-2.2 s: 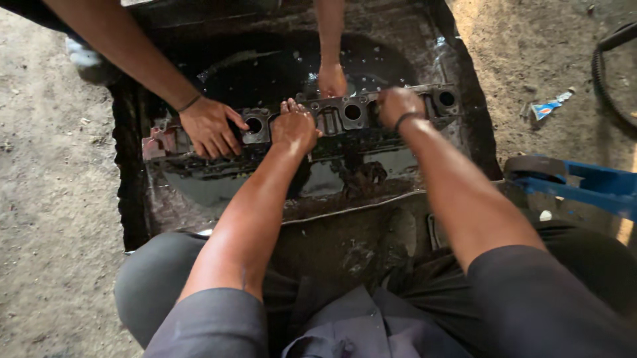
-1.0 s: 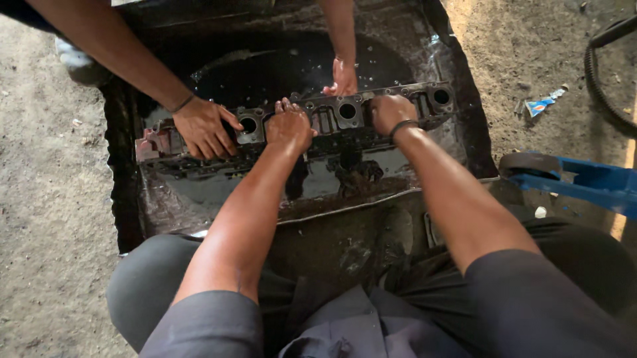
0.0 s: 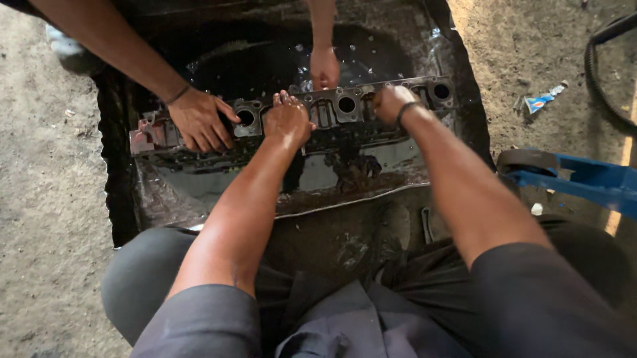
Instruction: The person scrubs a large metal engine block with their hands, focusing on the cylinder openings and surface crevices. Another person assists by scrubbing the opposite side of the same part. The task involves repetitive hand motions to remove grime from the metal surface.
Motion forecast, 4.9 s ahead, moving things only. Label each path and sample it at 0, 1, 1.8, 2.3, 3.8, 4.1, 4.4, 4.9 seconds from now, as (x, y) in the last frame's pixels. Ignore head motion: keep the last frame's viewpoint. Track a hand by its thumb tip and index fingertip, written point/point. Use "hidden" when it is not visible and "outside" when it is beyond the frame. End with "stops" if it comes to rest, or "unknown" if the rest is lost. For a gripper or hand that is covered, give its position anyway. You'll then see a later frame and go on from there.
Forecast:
small dark scouring pad: (369, 103) (370, 104) (368, 103) hidden (369, 105) (345, 109) (322, 114) (317, 115)
right hand: (376, 110)/(373, 109) (379, 108)/(376, 105) (375, 104)/(373, 101) (377, 98)/(379, 97) (374, 102)/(379, 100) (321, 95)/(326, 102) (323, 112)/(335, 111) (315, 95)/(319, 93)

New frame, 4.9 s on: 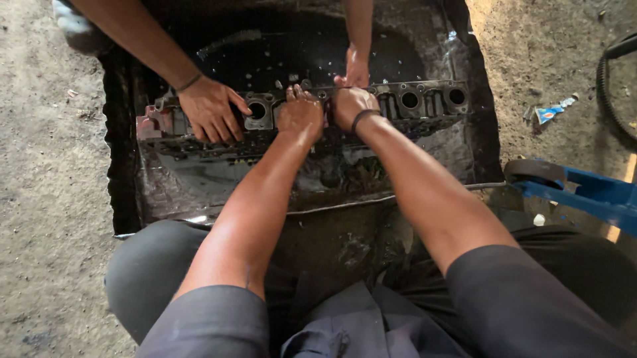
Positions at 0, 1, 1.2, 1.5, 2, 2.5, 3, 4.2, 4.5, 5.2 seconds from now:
right hand: (330, 89)/(334, 88) (341, 93)/(346, 103) (334, 108)/(340, 105) (337, 110)/(341, 109) (336, 115)/(342, 116) (343, 116)/(346, 115) (340, 111)/(340, 111) (337, 109)/(337, 105) (338, 111)/(340, 112) (336, 118)/(334, 117)

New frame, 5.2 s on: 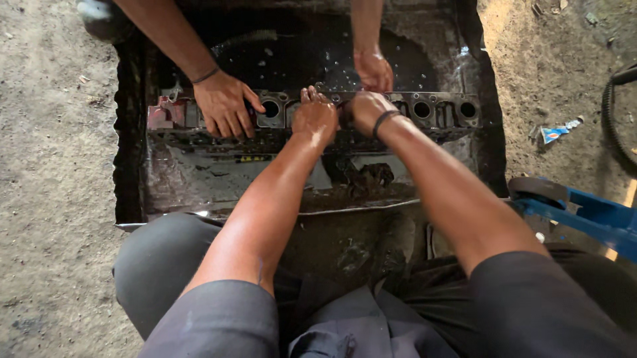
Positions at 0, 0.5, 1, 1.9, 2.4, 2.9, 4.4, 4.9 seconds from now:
left hand: (335, 127)/(319, 94) (335, 127)/(318, 93) (334, 127)/(318, 93) (333, 125)/(318, 93) (334, 126)/(319, 94) (330, 117)/(319, 91) (328, 120)/(317, 94) (324, 115)/(317, 92)
right hand: (348, 120)/(345, 119) (352, 114)/(347, 115) (356, 120)/(350, 118) (357, 117)/(359, 116) (351, 105)/(352, 106) (349, 110)/(348, 110) (347, 109)/(352, 109) (350, 106)/(349, 104)

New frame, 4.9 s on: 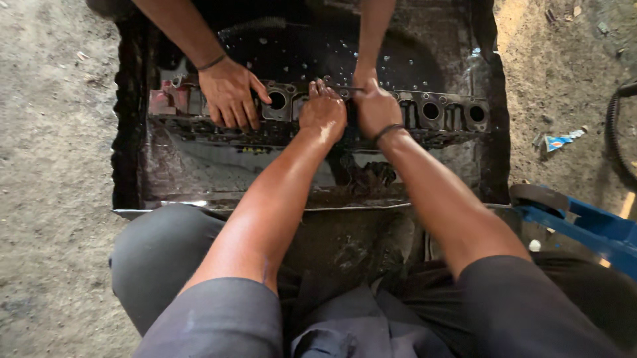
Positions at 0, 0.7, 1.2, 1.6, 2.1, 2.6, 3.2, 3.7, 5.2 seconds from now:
small dark scouring pad: (351, 108) (350, 106) (351, 106) (343, 125) (346, 109) (348, 109) (351, 107) (347, 109) (352, 104)
left hand: (332, 110)/(325, 86) (335, 113)/(324, 85) (329, 126)/(326, 86) (330, 112)/(324, 83) (327, 108)/(324, 86) stops
right hand: (359, 103)/(358, 100) (357, 116)/(349, 112) (352, 111)/(359, 101) (343, 125)/(349, 121) (347, 106)/(351, 103) (349, 108)/(350, 104) (344, 110)/(356, 107) (345, 107)/(348, 104) (345, 112)/(348, 106)

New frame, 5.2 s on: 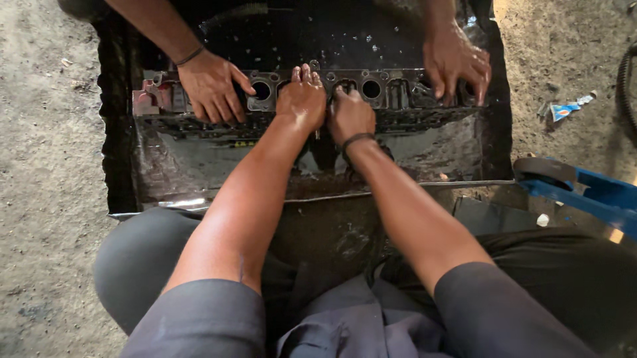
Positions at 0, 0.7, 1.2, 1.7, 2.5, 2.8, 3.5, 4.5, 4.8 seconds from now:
small dark scouring pad: (340, 92) (337, 99) (334, 101) (337, 97) (330, 109) (337, 98) (332, 101) (338, 86) (334, 90)
right hand: (333, 100)/(337, 93) (338, 112)/(336, 96) (334, 111)/(334, 93) (339, 109)/(335, 95) (336, 116)/(335, 113) (343, 106)/(341, 94) (334, 105)/(335, 102) (337, 95)/(333, 88) (334, 95)/(331, 84)

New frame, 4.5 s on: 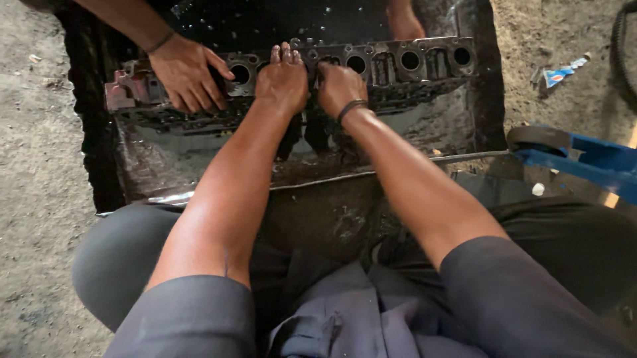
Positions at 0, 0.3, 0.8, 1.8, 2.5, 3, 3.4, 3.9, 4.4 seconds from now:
small dark scouring pad: (322, 72) (319, 76) (319, 83) (322, 76) (316, 83) (328, 97) (325, 150) (329, 140) (315, 150)
left hand: (303, 90)/(292, 50) (297, 83)/(291, 53) (295, 77)/(291, 55) (296, 85)/(292, 53) (301, 94)/(290, 53) (302, 97)/(290, 51) (301, 95)/(288, 53) (302, 99)/(290, 57) (305, 99)/(293, 55)
right hand: (322, 81)/(318, 74) (319, 80)/(316, 69) (317, 83)/(317, 79) (319, 80)/(316, 72) (324, 87)/(316, 73) (329, 107)/(329, 84) (332, 153)/(327, 139) (332, 135)/(338, 131) (319, 162)/(319, 151)

